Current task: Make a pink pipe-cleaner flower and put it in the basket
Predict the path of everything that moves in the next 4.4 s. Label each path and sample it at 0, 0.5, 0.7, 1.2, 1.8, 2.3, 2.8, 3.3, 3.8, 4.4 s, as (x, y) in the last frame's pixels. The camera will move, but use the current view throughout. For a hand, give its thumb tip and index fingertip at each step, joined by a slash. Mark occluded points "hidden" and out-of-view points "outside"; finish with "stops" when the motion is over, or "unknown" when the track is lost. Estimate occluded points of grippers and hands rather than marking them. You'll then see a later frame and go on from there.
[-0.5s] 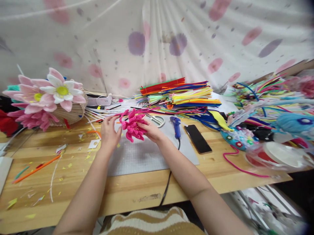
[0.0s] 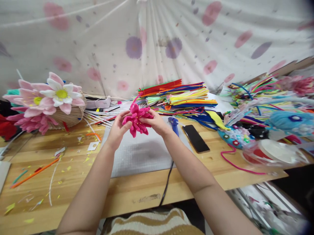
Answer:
left hand: (131, 120)/(130, 112) (133, 115)/(134, 117) (137, 114)/(135, 113) (137, 116)/(133, 113) (137, 117)/(133, 113) (139, 119)/(141, 119) (139, 119)/(139, 120) (138, 121)/(138, 120) stops

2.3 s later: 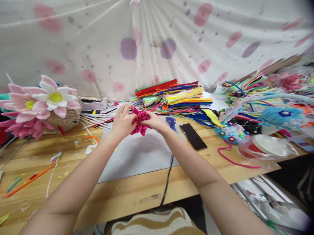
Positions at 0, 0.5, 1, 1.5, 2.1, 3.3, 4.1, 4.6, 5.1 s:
left hand: (136, 120)/(138, 120) (136, 120)/(137, 120) (135, 122)/(135, 121) (134, 122)/(135, 121) (134, 123)/(134, 121) (132, 123)/(133, 122) (133, 123)/(132, 124) (117, 115)/(117, 115) (131, 120)/(126, 119)

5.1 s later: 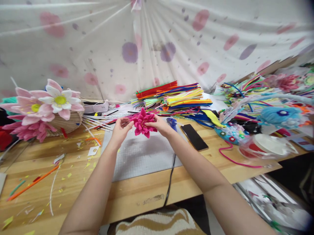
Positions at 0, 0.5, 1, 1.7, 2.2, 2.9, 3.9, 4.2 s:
magenta pipe-cleaner flower: (143, 123) (143, 123) (132, 120) (114, 124) (139, 122) (148, 117) (140, 120) (140, 121)
left hand: (134, 122)/(129, 120) (139, 119)/(139, 119) (121, 113)/(124, 116) (84, 123)/(87, 130) (123, 129)/(125, 133) (127, 122)/(124, 124) (141, 131)/(130, 121) (138, 127)/(134, 124)
right hand: (144, 125)/(145, 118) (144, 125)/(146, 118) (144, 121)/(142, 116) (124, 128)/(122, 128) (147, 125)/(143, 126) (150, 123)/(151, 127) (146, 123)/(145, 125) (145, 124)/(145, 126)

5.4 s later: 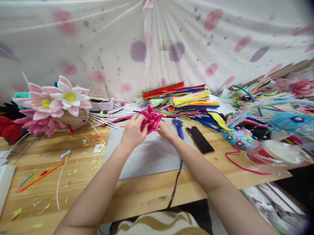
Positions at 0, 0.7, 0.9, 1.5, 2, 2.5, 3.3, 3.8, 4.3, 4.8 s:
magenta pipe-cleaner flower: (151, 120) (151, 124) (152, 124) (151, 123) (149, 122) (138, 109) (144, 118) (149, 119) (152, 121) (150, 115)
left hand: (147, 124)/(147, 122) (149, 128)/(151, 124) (149, 126)/(155, 120) (149, 123)/(151, 123) (148, 123)/(146, 121) (133, 109)/(132, 107) (142, 127)/(148, 129) (150, 127)/(153, 131) (152, 129)/(155, 133) (145, 119)/(144, 116)
right hand: (152, 126)/(152, 130) (151, 131)/(153, 136) (151, 131)/(152, 135) (151, 129)/(152, 133) (152, 127)/(154, 132) (154, 129)/(152, 119) (155, 126)/(152, 114) (155, 116)/(155, 109) (157, 122)/(154, 120) (155, 119)/(151, 112)

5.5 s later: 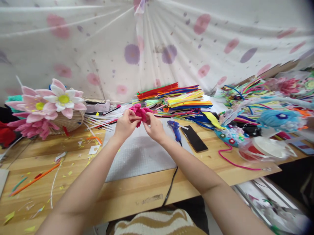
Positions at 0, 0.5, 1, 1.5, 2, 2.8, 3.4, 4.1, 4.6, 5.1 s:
magenta pipe-cleaner flower: (140, 114) (138, 114) (123, 109) (111, 115) (110, 117) (108, 120) (97, 101) (131, 127) (136, 123) (135, 127)
left hand: (138, 120)/(133, 115) (135, 120)/(130, 116) (126, 116)/(112, 118) (115, 123)/(102, 126) (112, 124)/(99, 125) (106, 126)/(96, 125) (82, 125)/(69, 123) (129, 136)/(121, 123) (122, 127)/(119, 125) (129, 131)/(126, 131)
right hand: (145, 123)/(144, 115) (144, 126)/(144, 117) (129, 120)/(130, 121) (118, 126)/(118, 126) (117, 131)/(118, 122) (119, 122)/(115, 113) (107, 105)/(106, 107) (140, 133)/(139, 136) (143, 129)/(142, 132) (142, 132)/(141, 134)

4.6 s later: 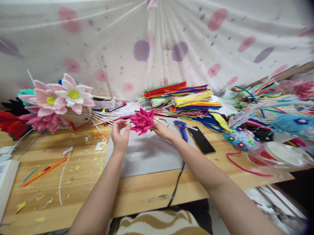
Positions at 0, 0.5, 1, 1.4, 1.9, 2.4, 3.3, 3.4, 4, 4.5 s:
magenta pipe-cleaner flower: (143, 121) (143, 125) (142, 127) (146, 108) (147, 110) (153, 103) (139, 111) (132, 116) (128, 119) (128, 117)
left hand: (131, 124)/(127, 122) (137, 129)/(134, 129) (143, 131)/(132, 121) (132, 124)/(132, 124) (137, 130)/(139, 133) (137, 133)/(137, 138) (137, 124)/(137, 128) (137, 121)/(138, 124) (135, 122)/(134, 125) (132, 120)/(134, 125)
right hand: (150, 128)/(149, 130) (149, 131)/(148, 132) (149, 130)/(148, 133) (146, 117)/(146, 120) (139, 117)/(140, 119) (145, 108)/(145, 112) (136, 120)/(136, 122) (133, 125)/(133, 126) (136, 129)/(135, 127) (137, 130)/(138, 131)

